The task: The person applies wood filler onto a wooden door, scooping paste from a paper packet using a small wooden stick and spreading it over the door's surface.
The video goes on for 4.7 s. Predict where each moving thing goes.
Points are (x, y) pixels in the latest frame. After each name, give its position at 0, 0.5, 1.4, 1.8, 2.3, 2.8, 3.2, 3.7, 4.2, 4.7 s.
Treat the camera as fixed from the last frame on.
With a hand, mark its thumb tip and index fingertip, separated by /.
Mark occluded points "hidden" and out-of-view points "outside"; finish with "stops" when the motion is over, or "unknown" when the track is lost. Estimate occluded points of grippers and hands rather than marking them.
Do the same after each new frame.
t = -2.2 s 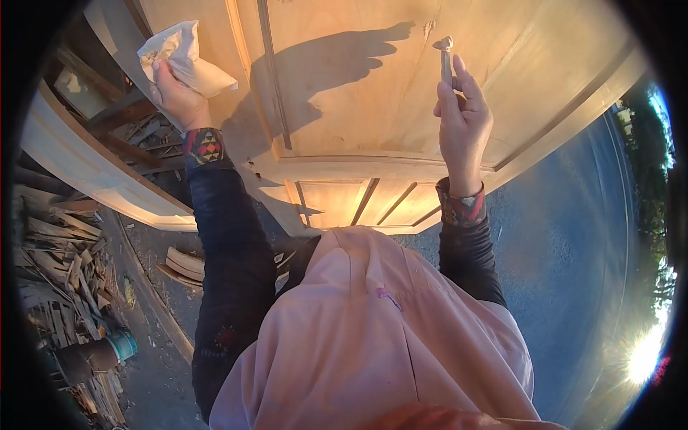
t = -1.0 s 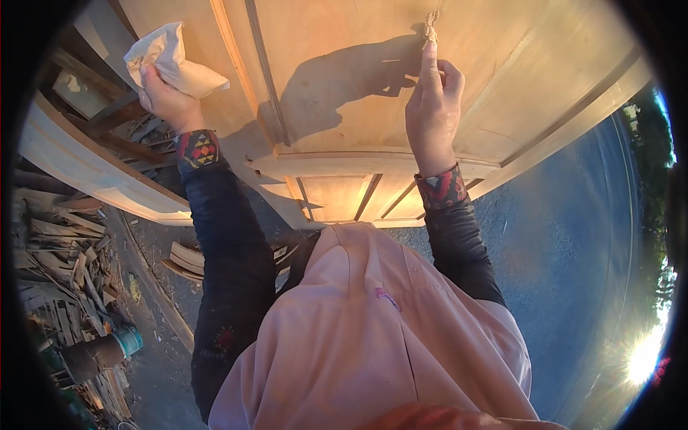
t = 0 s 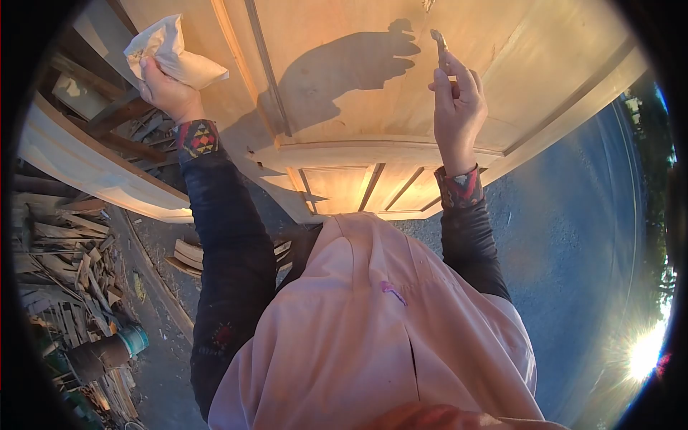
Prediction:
small wooden stick: (442, 54) (421, 58) (419, 66) (438, 72) (417, 56) (419, 61) (421, 54) (429, 43) (417, 70) (422, 72)
right hand: (440, 73)/(446, 52) (417, 90)/(419, 58) (417, 99)/(422, 65) (435, 93)/(439, 66) (413, 88)/(416, 57) (418, 93)/(418, 61) (415, 85)/(416, 55) (428, 80)/(428, 46) (423, 98)/(422, 76) (424, 98)/(426, 72)

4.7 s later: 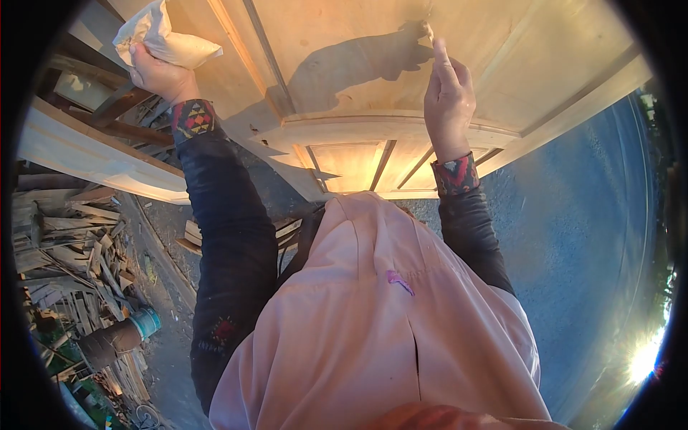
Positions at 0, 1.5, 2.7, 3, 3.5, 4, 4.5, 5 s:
white paper packet of filler: (163, 38) (164, 40) (164, 40) (163, 38) (163, 39) (163, 40) (164, 43) (171, 50)
small wooden stick: (433, 41) (423, 49) (419, 64) (438, 23) (435, 32) (432, 36) (432, 63) (425, 53)
right hand: (436, 69)/(438, 40) (426, 60)/(423, 66) (425, 70)/(424, 84) (440, 31)/(440, 47) (441, 36)/(446, 49) (435, 43)/(436, 59) (441, 69)/(440, 77) (431, 76)/(428, 54)

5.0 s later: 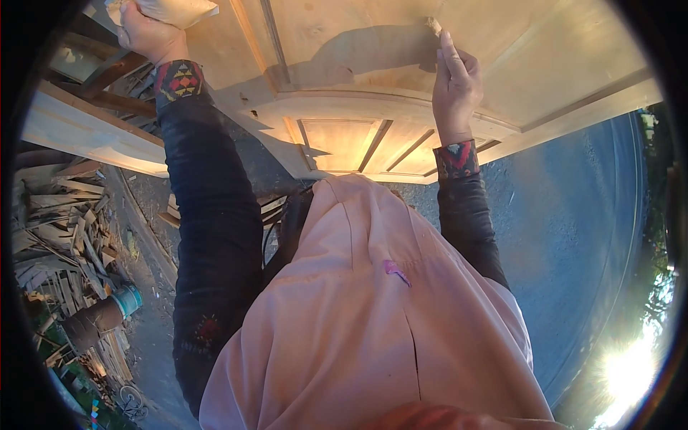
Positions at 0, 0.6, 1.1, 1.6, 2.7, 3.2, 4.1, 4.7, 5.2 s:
small wooden stick: (439, 32) (443, 27) (442, 29) (448, 59) (421, 57) (427, 52) (436, 37) (428, 60) (417, 70)
right hand: (441, 57)/(442, 34) (437, 66)/(443, 34) (433, 65)/(444, 31) (439, 78)/(447, 56) (422, 86)/(421, 59) (431, 81)/(429, 54) (445, 67)/(441, 43) (429, 68)/(420, 74) (419, 78)/(411, 91)

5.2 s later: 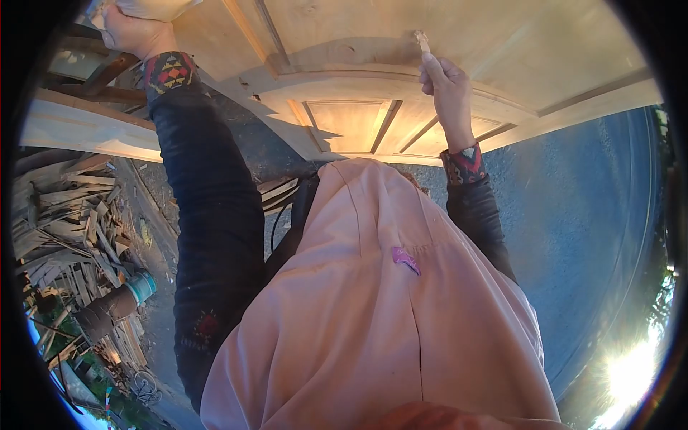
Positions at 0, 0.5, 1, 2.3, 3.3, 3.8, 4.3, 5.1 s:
small wooden stick: (425, 46) (423, 44) (431, 38) (450, 8) (429, 20) (438, 10) (451, 46) (432, 25)
right hand: (427, 55)/(419, 70) (425, 49)/(419, 61) (444, 37)/(461, 33) (458, 16)/(462, 25) (422, 54)/(429, 22) (431, 43)/(437, 7) (450, 61)/(452, 51) (433, 34)/(431, 50)

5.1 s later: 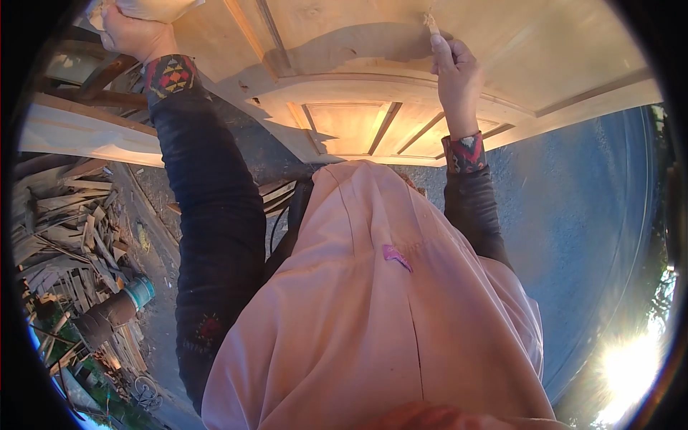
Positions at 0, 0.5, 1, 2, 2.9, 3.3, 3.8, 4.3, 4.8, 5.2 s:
white paper packet of filler: (149, 8) (149, 8) (145, 11) (145, 13) (141, 0) outside (137, 2) (138, 8) (143, 4) (142, 1)
small wooden stick: (433, 28) (430, 40) (428, 54) (430, 57) (463, 89) (561, 102) hidden hidden hidden hidden
left hand: (114, 9)/(117, 2) outside unknown
right hand: (435, 37)/(432, 53) (430, 47)/(432, 62) (435, 61)/(443, 72) (436, 62)/(437, 81) (466, 101)/(458, 106) (560, 112)/(551, 111) unknown

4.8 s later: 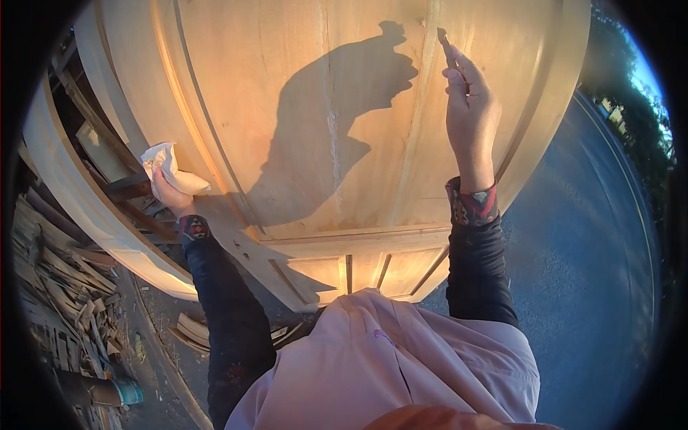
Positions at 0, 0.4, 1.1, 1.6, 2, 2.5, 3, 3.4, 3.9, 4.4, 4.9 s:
small wooden stick: (447, 52) (432, 30) (434, 38) (424, 36) (443, 57) (430, 46) (429, 39) (430, 34) (430, 24) (425, 29) (428, 2)
left hand: (158, 169)/(156, 163) (172, 167)/(156, 165) (170, 168)/(157, 165) (172, 166)/(157, 164) (162, 169)/(158, 163) (174, 166)/(158, 165) (173, 167)/(158, 165) (170, 167)/(157, 164) (171, 167)/(157, 165) (167, 168)/(156, 164) (155, 170)/(157, 160)
right hand: (452, 74)/(450, 49) (431, 51)/(431, 31) (435, 58)/(441, 36) (429, 67)/(422, 39) (439, 78)/(439, 53) (435, 70)/(431, 43) (430, 71)/(427, 42) (427, 63)/(426, 34) (433, 55)/(428, 28) (426, 64)/(424, 33) (436, 34)/(429, 4)

